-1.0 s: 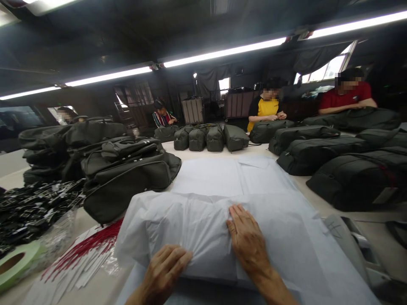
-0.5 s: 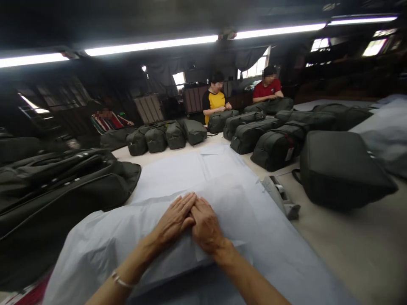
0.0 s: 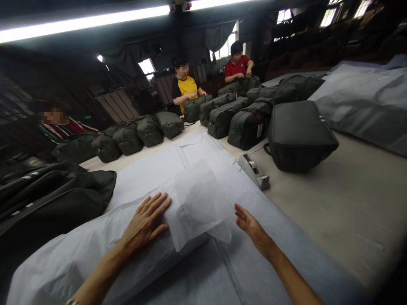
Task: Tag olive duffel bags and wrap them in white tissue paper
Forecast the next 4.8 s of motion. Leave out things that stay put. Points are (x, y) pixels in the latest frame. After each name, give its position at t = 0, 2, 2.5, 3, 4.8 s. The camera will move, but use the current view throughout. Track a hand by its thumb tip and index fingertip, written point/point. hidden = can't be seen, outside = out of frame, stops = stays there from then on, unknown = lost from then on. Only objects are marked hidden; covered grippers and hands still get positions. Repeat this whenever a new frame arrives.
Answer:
duffel bag wrapped in white tissue: (127, 246) (144, 235) (144, 236) (144, 236) (141, 238)
left hand: (168, 224)/(171, 200) (169, 244)/(182, 232) (178, 249)/(187, 239) (178, 248)/(188, 240) (174, 238)/(177, 224)

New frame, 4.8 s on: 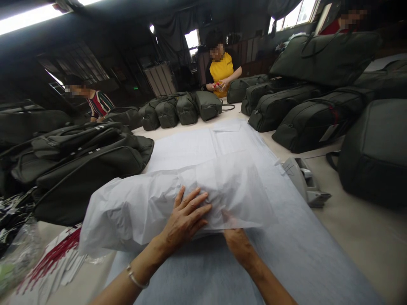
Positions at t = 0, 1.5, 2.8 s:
duffel bag wrapped in white tissue: (175, 206) (173, 203) (165, 213)
right hand: (215, 218)/(214, 206) (320, 183)/(319, 188) (213, 218)/(222, 218)

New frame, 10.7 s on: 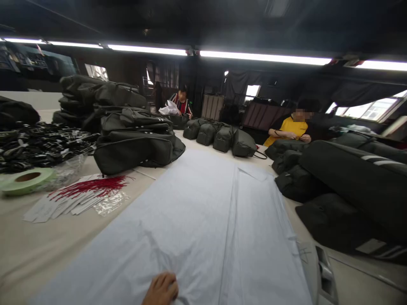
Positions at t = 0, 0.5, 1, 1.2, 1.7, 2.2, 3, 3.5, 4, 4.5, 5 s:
white tissue paper sheet: (175, 225) (178, 221) (181, 220) (177, 226) (170, 236) (170, 239) (170, 240) (167, 240) (167, 240) (173, 241) (173, 242)
white tissue paper sheet: (264, 233) (264, 240) (263, 248) (265, 258) (266, 281) (269, 293) (267, 292) (263, 287) (267, 274) (270, 279) (267, 273)
left hand: (173, 303)/(174, 297) (169, 280)/(163, 292) outside outside outside outside (167, 298)/(163, 294) outside unknown

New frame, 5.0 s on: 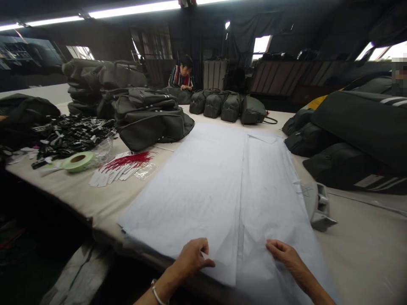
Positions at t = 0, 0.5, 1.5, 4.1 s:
white tissue paper sheet: (200, 188) (191, 187) (190, 183) (206, 151)
white tissue paper sheet: (273, 199) (267, 202) (260, 206) (257, 153)
left hand: (213, 264)/(203, 256) (200, 259)/(202, 257) (202, 233)/(200, 235) (218, 173)/(222, 161)
right hand: (267, 243)/(268, 251) (273, 219)/(274, 230) (268, 228)/(275, 240) (228, 173)/(229, 165)

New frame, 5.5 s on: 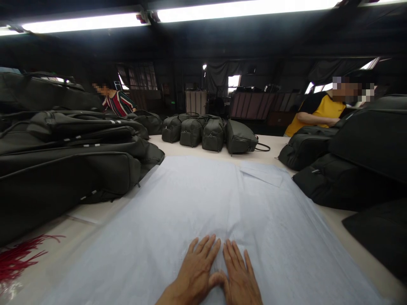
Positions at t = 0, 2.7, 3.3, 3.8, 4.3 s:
small piece of clear tape: hidden (330, 288) (227, 190) stops
left hand: (223, 279)/(221, 241) (222, 262)/(223, 237) (224, 267)/(223, 237) stops
right hand: (221, 270)/(220, 247) (338, 294)/(338, 298) (225, 186)/(228, 187) (229, 185)/(238, 189) (229, 200)/(232, 189)

